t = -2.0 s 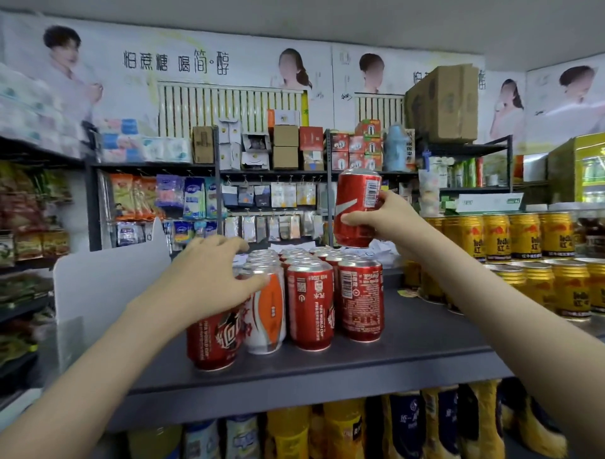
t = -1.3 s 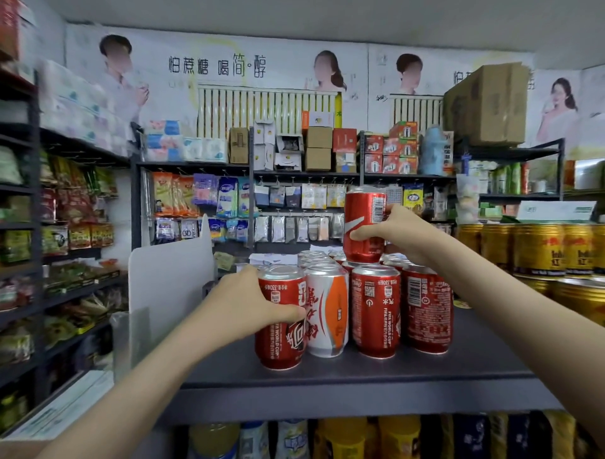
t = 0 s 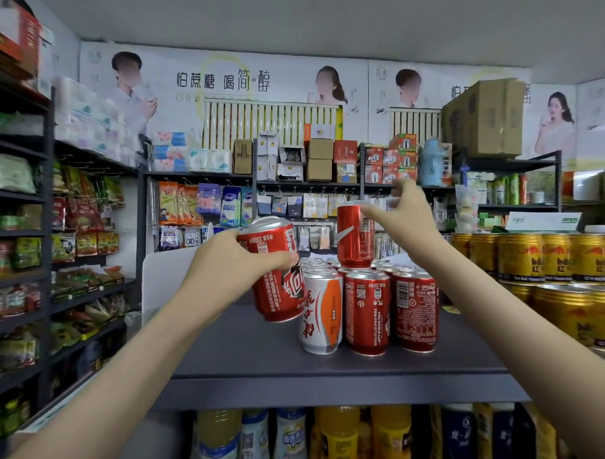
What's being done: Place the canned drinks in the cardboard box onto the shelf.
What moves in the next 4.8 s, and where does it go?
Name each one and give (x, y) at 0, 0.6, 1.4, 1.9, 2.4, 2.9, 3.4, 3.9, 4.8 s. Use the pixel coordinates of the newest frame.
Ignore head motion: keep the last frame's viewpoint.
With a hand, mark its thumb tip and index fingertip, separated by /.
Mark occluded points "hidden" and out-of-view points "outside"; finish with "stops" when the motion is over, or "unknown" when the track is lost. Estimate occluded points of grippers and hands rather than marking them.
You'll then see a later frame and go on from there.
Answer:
red cola can with black and white graphic: (274, 270) (403, 192) (395, 235) stops
left hand: (301, 260)/(271, 241) (379, 155)/(359, 146) (369, 237)/(350, 197) (369, 240)/(345, 196) (363, 238)/(342, 196) (370, 242)/(356, 195) outside unknown
right hand: (357, 204)/(389, 176) (386, 208)/(395, 193) (380, 248)/(388, 235) (380, 253)/(390, 233) (384, 250)/(405, 223) (418, 241)/(427, 209) outside unknown

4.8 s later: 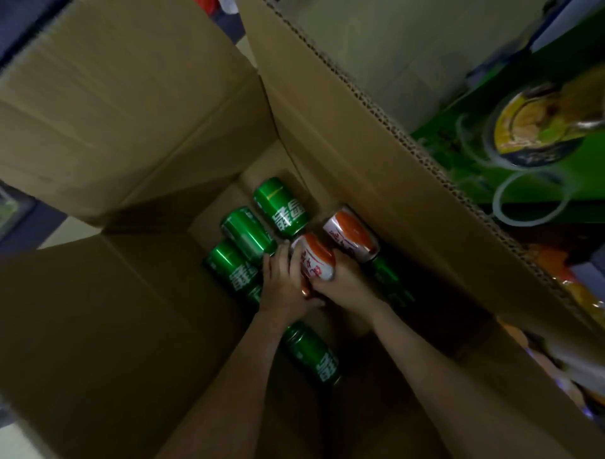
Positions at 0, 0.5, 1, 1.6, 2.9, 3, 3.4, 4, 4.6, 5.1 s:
orange and white soda can: (314, 256) (392, 308) (409, 324) (374, 284) hidden hidden hidden hidden hidden hidden
orange and white soda can: hidden (333, 362) (333, 362) (309, 264) hidden hidden hidden hidden hidden hidden
left hand: (325, 304)/(300, 239) (402, 378)/(390, 264) (339, 312)/(311, 254) (330, 266)/(294, 266) unknown
right hand: (305, 280)/(318, 257) (379, 341)/(397, 295) (401, 356)/(416, 313) (355, 299)/(382, 277) unknown

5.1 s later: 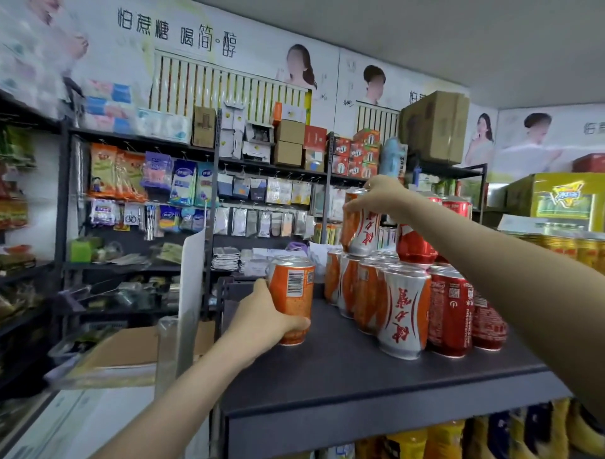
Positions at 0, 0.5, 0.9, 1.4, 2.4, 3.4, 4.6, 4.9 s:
orange and white soda can: (360, 223) (358, 227) (361, 226) (359, 225) hidden (360, 208) stops
orange and white soda can: (290, 300) (291, 300) (290, 299) (291, 299) (360, 208) (384, 226) (384, 225) (392, 226)
left hand: (312, 323)/(281, 289) (311, 322)/(282, 287) (311, 322)/(283, 287) (312, 324)/(283, 288) (383, 229)/(356, 205) (409, 244)/(377, 222) (404, 252)/(376, 220) (400, 249)/(384, 215)
right hand: (342, 208)/(358, 202) (337, 213)/(356, 206) (342, 212)/(353, 198) (349, 216)/(344, 185) (353, 191)/(351, 159) (383, 210)/(376, 182) (386, 237)/(385, 179) (406, 240)/(406, 183)

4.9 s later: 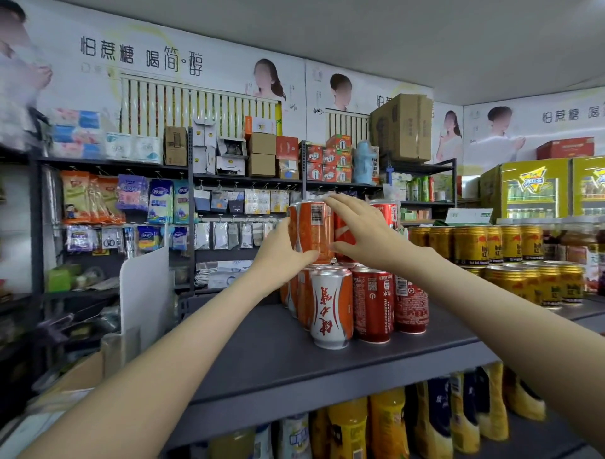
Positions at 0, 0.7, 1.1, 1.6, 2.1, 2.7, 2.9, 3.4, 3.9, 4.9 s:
orange and white soda can: (315, 232) (304, 222) stops
orange and white soda can: hidden hidden hidden hidden hidden hidden hidden hidden outside (345, 229)
left hand: (322, 251)/(308, 222) outside unknown
right hand: (328, 243)/(323, 193) outside/(304, 432) unknown

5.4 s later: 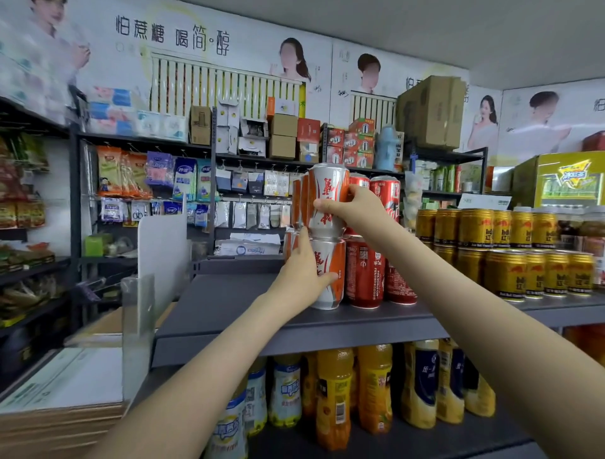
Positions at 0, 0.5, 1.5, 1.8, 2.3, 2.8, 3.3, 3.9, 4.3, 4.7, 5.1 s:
left hand: (338, 273)/(305, 222) (339, 266)/(308, 193) outside outside unknown
right hand: (312, 203)/(325, 197) (317, 204)/(342, 181) outside/(340, 421) outside unknown

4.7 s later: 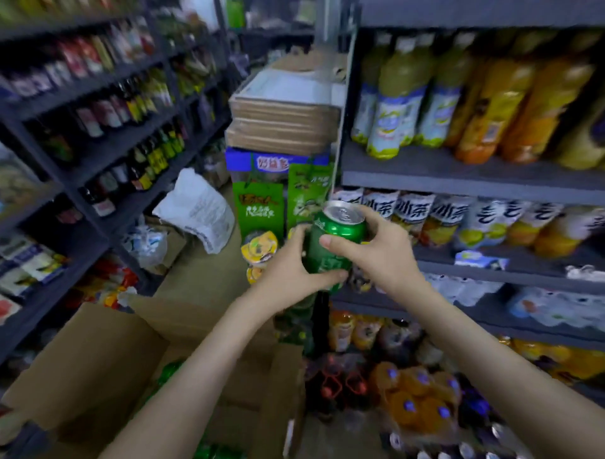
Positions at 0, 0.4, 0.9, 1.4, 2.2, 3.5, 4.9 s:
green soda can: (335, 242) (427, 158) (514, 10) outside outside outside outside
left hand: (351, 272)/(329, 234) (450, 193)/(410, 163) outside outside outside outside outside
right hand: (321, 239)/(333, 210) (486, 145)/(467, 131) (563, 28)/outside outside outside outside outside

